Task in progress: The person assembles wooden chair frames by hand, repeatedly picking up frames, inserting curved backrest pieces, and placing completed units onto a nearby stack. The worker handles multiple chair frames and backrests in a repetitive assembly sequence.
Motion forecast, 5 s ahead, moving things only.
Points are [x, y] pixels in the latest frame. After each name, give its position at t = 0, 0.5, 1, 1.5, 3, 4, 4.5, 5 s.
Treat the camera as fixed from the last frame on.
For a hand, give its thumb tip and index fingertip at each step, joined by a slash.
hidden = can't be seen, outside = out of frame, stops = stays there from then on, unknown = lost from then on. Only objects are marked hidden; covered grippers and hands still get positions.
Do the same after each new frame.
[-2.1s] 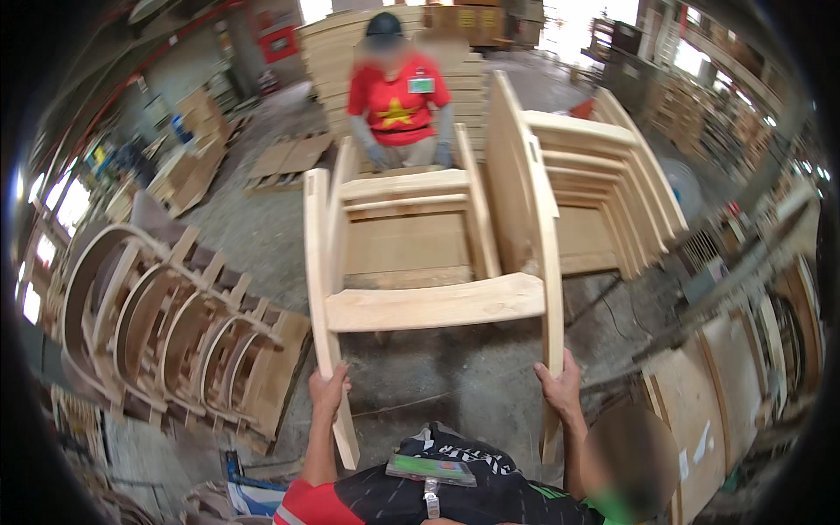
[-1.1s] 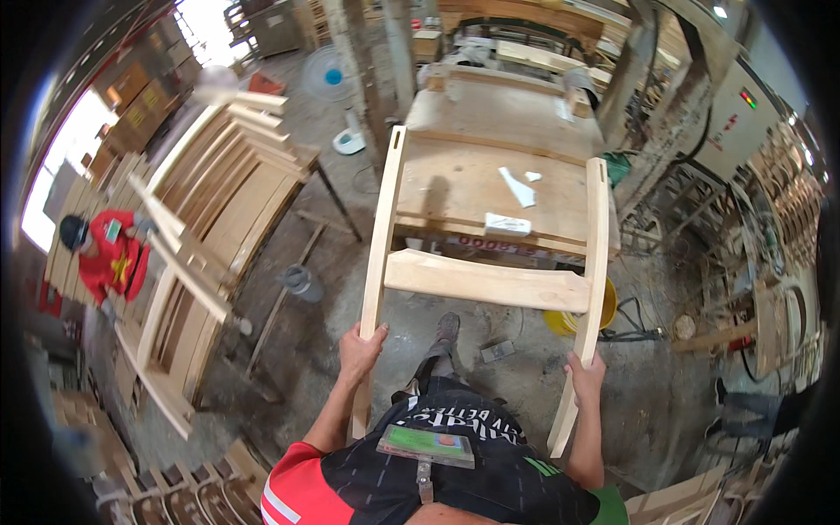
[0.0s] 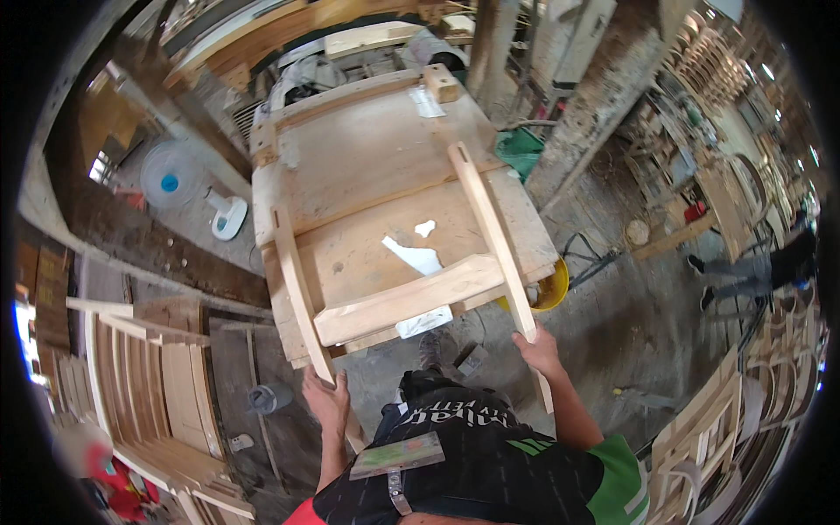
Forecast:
H-shaped wooden chair frame: [409, 299] [412, 235] [512, 316] [396, 305] stops
curved dark wooden backrest: hidden outside outside outside [655, 477] [556, 298] [359, 156] [431, 135]
left hand: [338, 372]/[310, 364] [453, 296]/[444, 276] [577, 395]/[577, 387] [580, 424]/[585, 414] [641, 448]/[637, 437] [421, 348]/[396, 301] [256, 213]/[238, 191] [258, 206]/[240, 190]
right hand: [515, 336]/[528, 321] [570, 414]/[582, 407] unknown

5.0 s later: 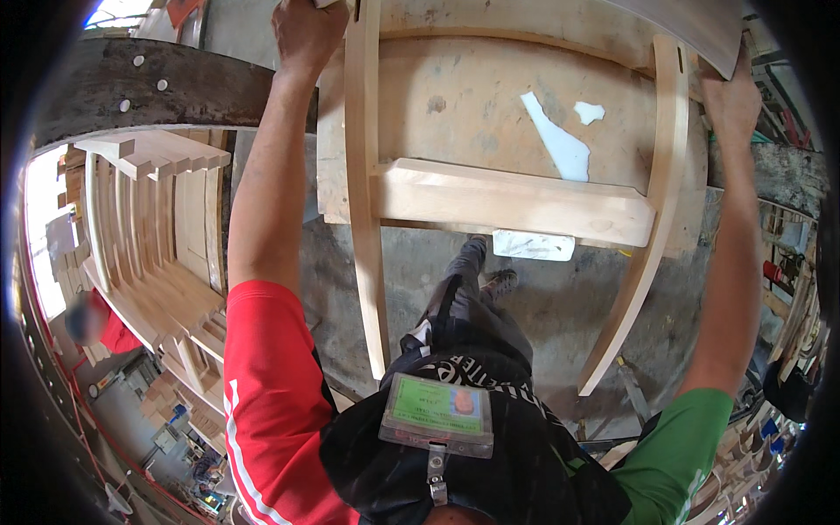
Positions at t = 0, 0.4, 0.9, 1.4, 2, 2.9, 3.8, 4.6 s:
H-shaped wooden chair frame: [512, 203] [512, 203] [512, 203] [512, 203] [512, 203] [529, 150] outside [612, 13]
curved dark wooden backrest: [682, 20] [696, 43] [722, 78] [534, 38] outside outside hidden hidden
left hand: outside outside outside [336, 0]/outside outside [371, 302]/[384, 304] [373, 148]/[388, 162] outside
right hand: [707, 51]/[729, 37] [710, 63]/[733, 45] [715, 83]/[740, 77] [701, 48]/[715, 35] unknown

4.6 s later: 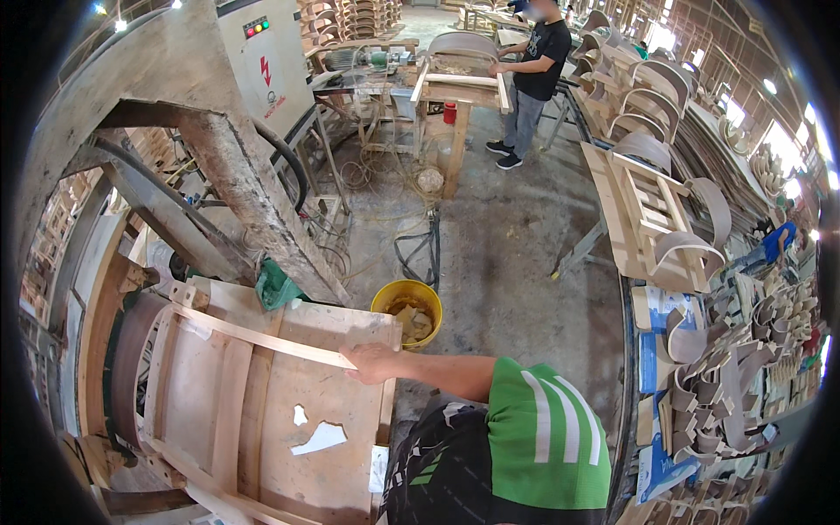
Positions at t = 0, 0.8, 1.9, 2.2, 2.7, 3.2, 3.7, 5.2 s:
H-shaped wooden chair frame: [231, 409] [231, 409] [228, 418] [230, 420] [233, 416] [230, 415] [230, 416] [237, 430]
curved dark wooden backrest: [129, 367] [134, 360] [141, 379] [140, 385] [138, 413] [140, 393] [141, 378] [139, 388]
left hand: [156, 436]/[164, 433] outside outside outside outside outside outside outside
right hand: [347, 373]/[347, 355] [354, 368]/[356, 343] [354, 361]/[351, 343] [352, 362]/[349, 341] [354, 365]/[357, 347] [353, 367]/[356, 349] [346, 361]/[349, 368] [363, 368]/[370, 373]

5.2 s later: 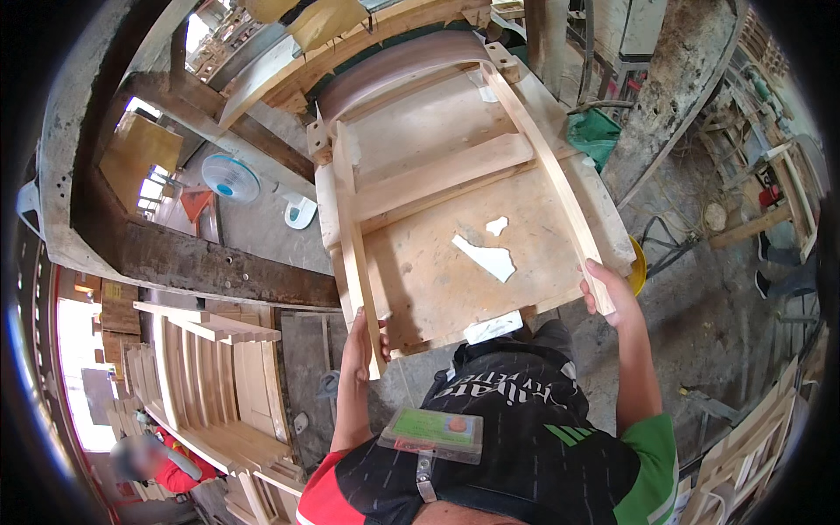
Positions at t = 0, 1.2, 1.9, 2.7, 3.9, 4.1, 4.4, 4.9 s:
H-shaped wooden chair frame: [444, 176] [475, 277] [484, 280] [583, 360] hidden hidden hidden hidden
curved dark wooden backrest: [400, 66] [434, 132] [439, 136] [686, 191] hidden hidden hidden [805, 369]
left hand: [360, 309]/[385, 324] [393, 375]/[386, 378] [373, 272]/[365, 278] [535, 342]/[516, 324] [783, 308]/[777, 300] [806, 230]/[799, 233] unknown
right hand: [591, 261]/[582, 270] [581, 379]/[587, 376] [577, 338]/[590, 335] [623, 468]/[624, 466] unknown

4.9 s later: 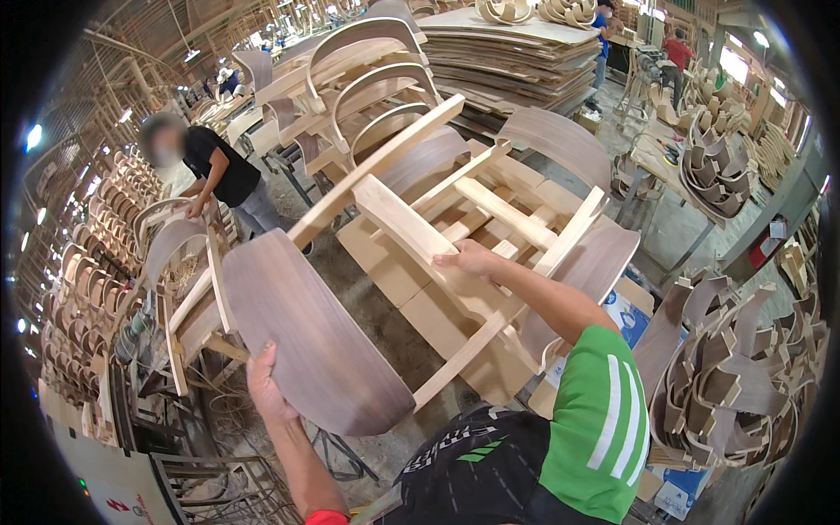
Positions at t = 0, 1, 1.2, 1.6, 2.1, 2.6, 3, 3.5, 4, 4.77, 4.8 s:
H-shaped wooden chair frame: [430, 249] [473, 238] [468, 240] [478, 230] [478, 232] [483, 227] [477, 284] hidden hidden hidden hidden
curved dark wooden backrest: [312, 341] [389, 292] [383, 296] [402, 285] [401, 288] [430, 275] [441, 257] hidden hidden hidden hidden
left hand: [269, 348]/[272, 333] [369, 267]/[370, 262] [366, 269]/[367, 263] [390, 250]/[389, 245] [390, 255]/[389, 251] [394, 333]/[398, 330] [445, 504]/[436, 510] outside outside unknown
right hand: [432, 262]/[435, 260] [481, 246]/[487, 249] [475, 248]/[480, 252] [490, 235]/[501, 236] [491, 238]/[502, 239] [490, 234]/[496, 231] [415, 188]/[408, 187] outside outside unknown

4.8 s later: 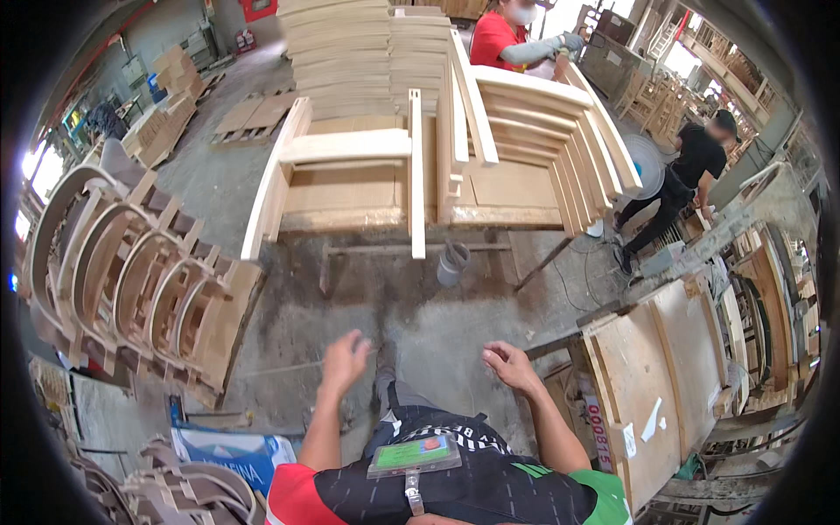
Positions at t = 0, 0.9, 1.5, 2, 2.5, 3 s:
H-shaped wooden chair frame: [345, 146] [345, 189] [345, 208] [414, 271] [573, 432] [650, 427]
left hand: [366, 348]/[357, 337] [258, 276]/[260, 273] [271, 273]/[278, 287] [293, 324]/[292, 325] [465, 396]/[455, 392] [589, 387]/[580, 385]
right hand: [481, 357]/[482, 350] [413, 292]/[425, 289] [426, 280]/[444, 277] [498, 400]/[515, 395] outside [591, 516]/[584, 521]

